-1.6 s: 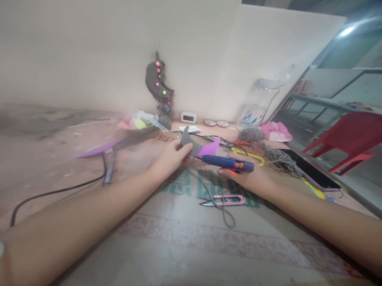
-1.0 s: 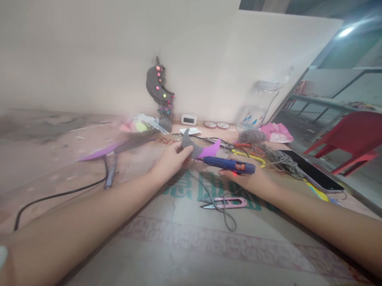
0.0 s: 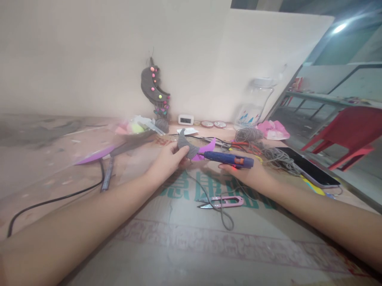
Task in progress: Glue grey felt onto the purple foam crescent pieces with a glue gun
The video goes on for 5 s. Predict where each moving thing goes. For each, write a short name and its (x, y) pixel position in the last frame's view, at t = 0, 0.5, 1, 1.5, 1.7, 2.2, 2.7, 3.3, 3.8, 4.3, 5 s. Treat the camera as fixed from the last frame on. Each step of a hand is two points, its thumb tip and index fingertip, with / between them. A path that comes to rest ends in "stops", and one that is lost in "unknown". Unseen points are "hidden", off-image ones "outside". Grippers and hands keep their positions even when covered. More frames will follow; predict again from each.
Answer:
purple foam crescent partly covered in grey: (195, 152) (195, 153) (195, 154) (196, 153) (197, 155) (196, 153) (196, 152) (190, 139) (190, 141) (198, 155) (201, 159)
blue hot glue gun: (227, 160) (228, 157) (229, 155) (242, 107) (208, 112) (193, 116) (202, 122) (205, 123) stops
grey yarn strand: (212, 204) (212, 204) (212, 204) (212, 204) (212, 204) (212, 204) (212, 204) (212, 204) (193, 165) (204, 147) (214, 148)
left hand: (190, 148)/(187, 154) (191, 148)/(188, 154) (191, 149)/(189, 154) (192, 150)/(189, 156) (193, 150)/(190, 155) (192, 147)/(189, 153) (192, 146)/(189, 152) (190, 144)/(189, 148) (189, 145)/(186, 149) (195, 153)/(196, 155) (196, 155)/(194, 161)
right hand: (220, 166)/(225, 164) (221, 163)/(225, 159) (221, 160)/(226, 158) (231, 115)/(229, 128) (203, 120)/(202, 118) (192, 122)/(194, 123) (200, 128)/(205, 129) (197, 148)/(193, 134) (196, 171)/(198, 170) (212, 151)/(209, 152) (227, 141)/(227, 143)

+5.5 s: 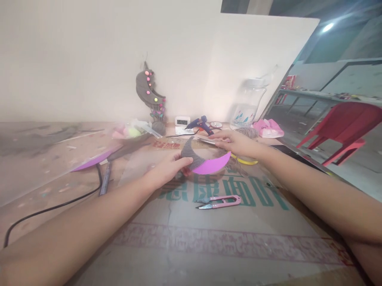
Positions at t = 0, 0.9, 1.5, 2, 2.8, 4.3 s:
purple foam crescent partly covered in grey: (199, 164) (199, 155) (202, 152) (202, 153) (196, 154) (198, 156)
left hand: (194, 159)/(194, 165) (191, 153)/(191, 156) (193, 162)/(193, 153) (191, 161)/(192, 154) (185, 148)/(187, 154) (187, 149)/(188, 157)
right hand: (216, 142)/(210, 139) (209, 153)/(212, 166) (208, 154)/(211, 168) (207, 156)/(211, 170) (206, 163)/(207, 160) (208, 156)/(210, 168)

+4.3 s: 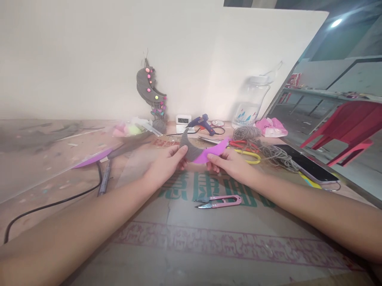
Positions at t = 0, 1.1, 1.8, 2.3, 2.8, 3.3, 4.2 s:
left hand: (187, 147)/(188, 156) (193, 160)/(196, 152) (195, 160)/(198, 150) (194, 158)/(190, 147) (189, 148)/(186, 139) (186, 146)/(187, 154) (191, 150)/(192, 158)
right hand: (208, 155)/(210, 167) (209, 154)/(210, 168) (210, 153)/(211, 167) (206, 159)/(209, 173) (207, 158)/(211, 172) (213, 162)/(206, 141) (210, 154)/(207, 154)

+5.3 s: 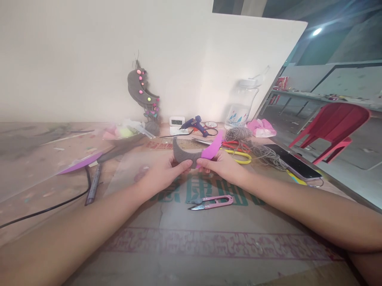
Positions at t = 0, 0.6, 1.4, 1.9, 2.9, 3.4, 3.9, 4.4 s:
purple foam crescent partly covered in grey: (196, 156) (196, 158) (193, 156) (185, 149) (177, 143) (179, 143) stops
pink thread snips: (213, 203) (213, 203) (213, 203) (213, 203) (213, 203) (213, 203) (213, 203) (196, 163)
left hand: (192, 162)/(188, 168) (192, 162)/(186, 170) (189, 159)/(186, 165) (181, 150)/(181, 154) (172, 145)/(173, 148) (173, 145)/(175, 150) stops
right hand: (197, 162)/(201, 170) (202, 156)/(199, 160) (197, 161)/(200, 170) (197, 166)/(196, 166) (224, 139)/(214, 151) unknown

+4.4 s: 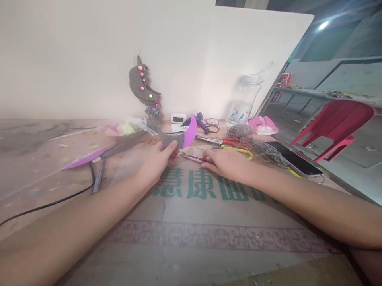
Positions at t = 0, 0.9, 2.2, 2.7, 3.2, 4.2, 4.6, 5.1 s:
purple foam crescent partly covered in grey: (183, 141) (199, 157) (191, 153) (192, 152) (193, 152) (191, 151) (189, 148) (188, 148)
blue hot glue gun: (199, 122) (199, 122) (199, 122) (199, 122) (195, 120) (234, 128) (227, 145) (226, 150)
left hand: (177, 142)/(179, 147) (192, 157)/(188, 163) (187, 153)/(185, 157) unknown
right hand: (204, 165)/(207, 160) (211, 144)/(203, 144) unknown

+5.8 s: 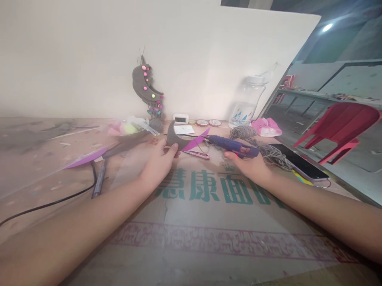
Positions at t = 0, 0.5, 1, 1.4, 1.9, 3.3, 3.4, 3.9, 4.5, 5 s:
purple foam crescent partly covered in grey: (186, 145) (191, 148) (191, 147) (191, 148) (192, 148) (192, 148) (192, 148) (195, 153) (194, 153) (191, 150)
blue hot glue gun: (233, 146) (229, 149) (226, 152) (226, 151) (226, 151) (228, 150) (228, 150) (241, 117) (196, 121) (199, 122)
left hand: (178, 144)/(178, 146) (183, 147)/(181, 149) (184, 148)/(183, 148) (185, 148)/(184, 146) (184, 148)/(184, 148) (185, 148)/(185, 145) (185, 149)/(185, 145) (187, 151)/(187, 151) (186, 149)/(186, 152) (183, 145)/(183, 151)
right hand: (225, 152)/(228, 150) (221, 156)/(226, 154) (219, 160)/(223, 156) (219, 159)/(225, 157) (219, 159)/(225, 157) (219, 158)/(227, 157) (219, 157)/(227, 156) (234, 122)/(230, 137) (197, 125)/(200, 127) (217, 129)/(211, 125)

